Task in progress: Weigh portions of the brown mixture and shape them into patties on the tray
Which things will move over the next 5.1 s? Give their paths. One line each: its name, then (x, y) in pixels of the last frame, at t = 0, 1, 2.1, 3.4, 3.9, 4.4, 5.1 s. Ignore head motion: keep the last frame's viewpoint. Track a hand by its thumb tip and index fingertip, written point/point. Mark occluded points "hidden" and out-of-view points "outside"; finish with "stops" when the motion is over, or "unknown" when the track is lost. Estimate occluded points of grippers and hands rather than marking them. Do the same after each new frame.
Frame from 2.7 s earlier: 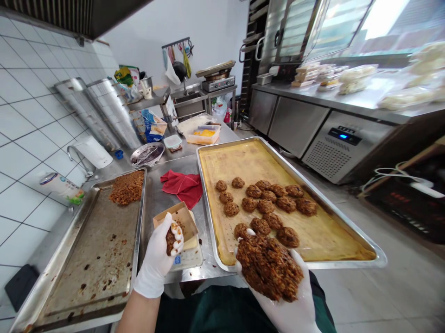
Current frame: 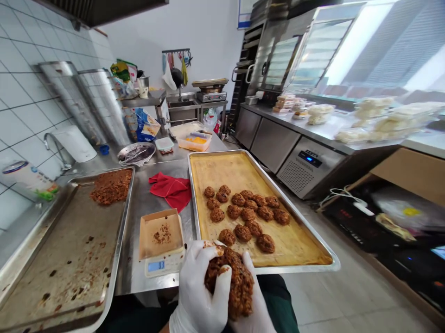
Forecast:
large lump of brown mixture: (232, 282) (238, 277) (240, 242) hidden hidden (236, 243) (239, 246)
left hand: (224, 272)/(225, 255) (233, 279)/(226, 246) (165, 253)/(164, 230) (184, 277)/(188, 274) (183, 267)/(184, 264) (206, 257)/(208, 253) (241, 240)/(223, 232)

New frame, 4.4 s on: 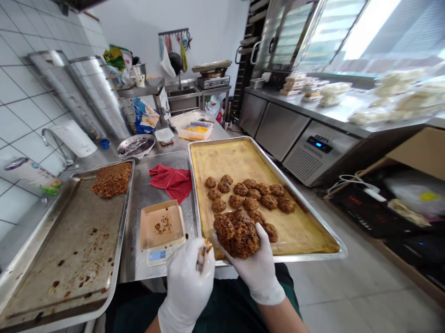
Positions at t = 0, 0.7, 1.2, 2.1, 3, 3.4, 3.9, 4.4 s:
large lump of brown mixture: (237, 233) (240, 236) (245, 241) (245, 239) stops
small brown patty: hidden hidden (224, 236) (205, 235) (168, 216) (171, 224) stops
left hand: (205, 248)/(207, 244) (241, 230)/(223, 223) (231, 226)/(228, 237) (221, 235)/(216, 229) (173, 215)/(175, 210) (155, 210)/(162, 204) (229, 238)/(245, 221) (212, 228)/(225, 219)
right hand: (250, 234)/(247, 220) (249, 230)/(237, 221) (253, 231)/(239, 221) (257, 227)/(244, 219) (262, 225)/(245, 217) (265, 231)/(252, 221) (256, 235)/(253, 223) (261, 240)/(256, 227)

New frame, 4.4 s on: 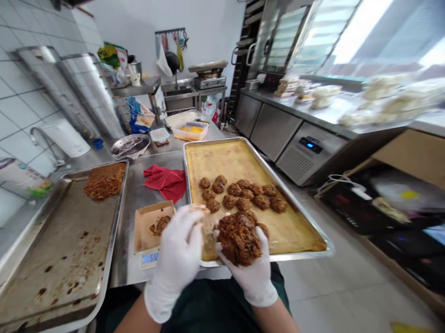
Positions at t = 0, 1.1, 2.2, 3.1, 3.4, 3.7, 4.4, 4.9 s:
left hand: (204, 229)/(216, 220) (211, 245)/(217, 242) (223, 245)/(229, 236) (221, 245)/(226, 248) (218, 241)/(226, 245) (211, 239)/(215, 228) (222, 246)/(230, 249) (211, 237)/(213, 230)
right hand: (252, 240)/(248, 227) (253, 227)/(234, 218) unknown

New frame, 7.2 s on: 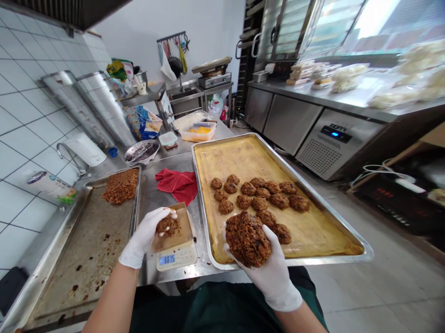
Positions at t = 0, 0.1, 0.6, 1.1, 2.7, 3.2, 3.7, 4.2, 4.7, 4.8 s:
large lump of brown mixture: (248, 240) (248, 239) (248, 240) (249, 240) (253, 244) (261, 245) (241, 267) (237, 301) (232, 285) (231, 284)
small brown patty: (165, 225) (163, 224) (162, 235) (174, 230) (186, 229) (211, 190) stops
left hand: (168, 214)/(176, 214) (167, 212)/(172, 212) (168, 223)/(169, 216) (167, 222)/(173, 217) (206, 214)/(204, 220) (232, 193)/(227, 187) (231, 251)/(224, 233) (226, 265)/(234, 268) (215, 267)/(223, 249) (216, 265)/(220, 248)
right hand: (262, 229)/(251, 221) (262, 232)/(254, 222) (265, 235)/(257, 223) (263, 231)/(255, 223) (267, 230)/(244, 221) (286, 233)/(258, 222) (254, 245)/(233, 237) (236, 269)/(222, 252) (243, 270)/(228, 247) (242, 273)/(229, 247)

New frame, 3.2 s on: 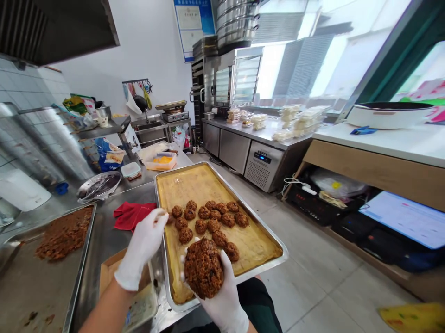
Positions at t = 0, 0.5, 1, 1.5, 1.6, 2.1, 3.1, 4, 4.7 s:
large lump of brown mixture: (204, 267) (184, 296) outside (174, 321) (174, 320) (181, 332) (192, 308) (206, 311) (203, 312)
small brown patty: hidden hidden hidden hidden hidden (148, 305) (126, 279) stops
left hand: (174, 222)/(173, 217) (176, 282)/(170, 264) (170, 300)/(177, 300) (159, 305)/(166, 282) (161, 303)/(165, 282) (165, 288)/(161, 306) (146, 302)/(149, 281) (119, 282)/(125, 272) (125, 279)/(129, 278)
right hand: (221, 250)/(201, 245) (195, 269)/(179, 266) (177, 300)/(168, 285) (184, 300)/(173, 279) (182, 303)/(174, 278) (187, 313)/(168, 294) (205, 280)/(190, 274) (214, 281)/(202, 276) (212, 283)/(196, 276)

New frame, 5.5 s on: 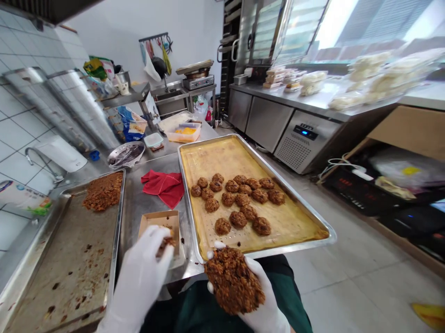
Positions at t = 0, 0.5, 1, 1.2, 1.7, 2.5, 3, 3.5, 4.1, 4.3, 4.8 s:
large lump of brown mixture: (233, 279) (236, 284) (235, 284) (232, 283) (236, 285) (240, 285) (244, 279) (246, 279) (247, 277) (250, 279) (245, 279)
small brown patty: (165, 243) (165, 243) (165, 243) (165, 243) (165, 243) (165, 243) (165, 243) (164, 234) (157, 229) (150, 225) (153, 243)
left hand: (168, 243)/(171, 239) (213, 275)/(223, 266) (209, 277)/(220, 284) (190, 269)/(205, 263) (203, 278)/(211, 279) (158, 235)/(163, 235) (146, 231)/(148, 218) (164, 238)/(169, 224) (160, 226)/(167, 221) (156, 216)/(159, 216) (159, 228)/(159, 226)

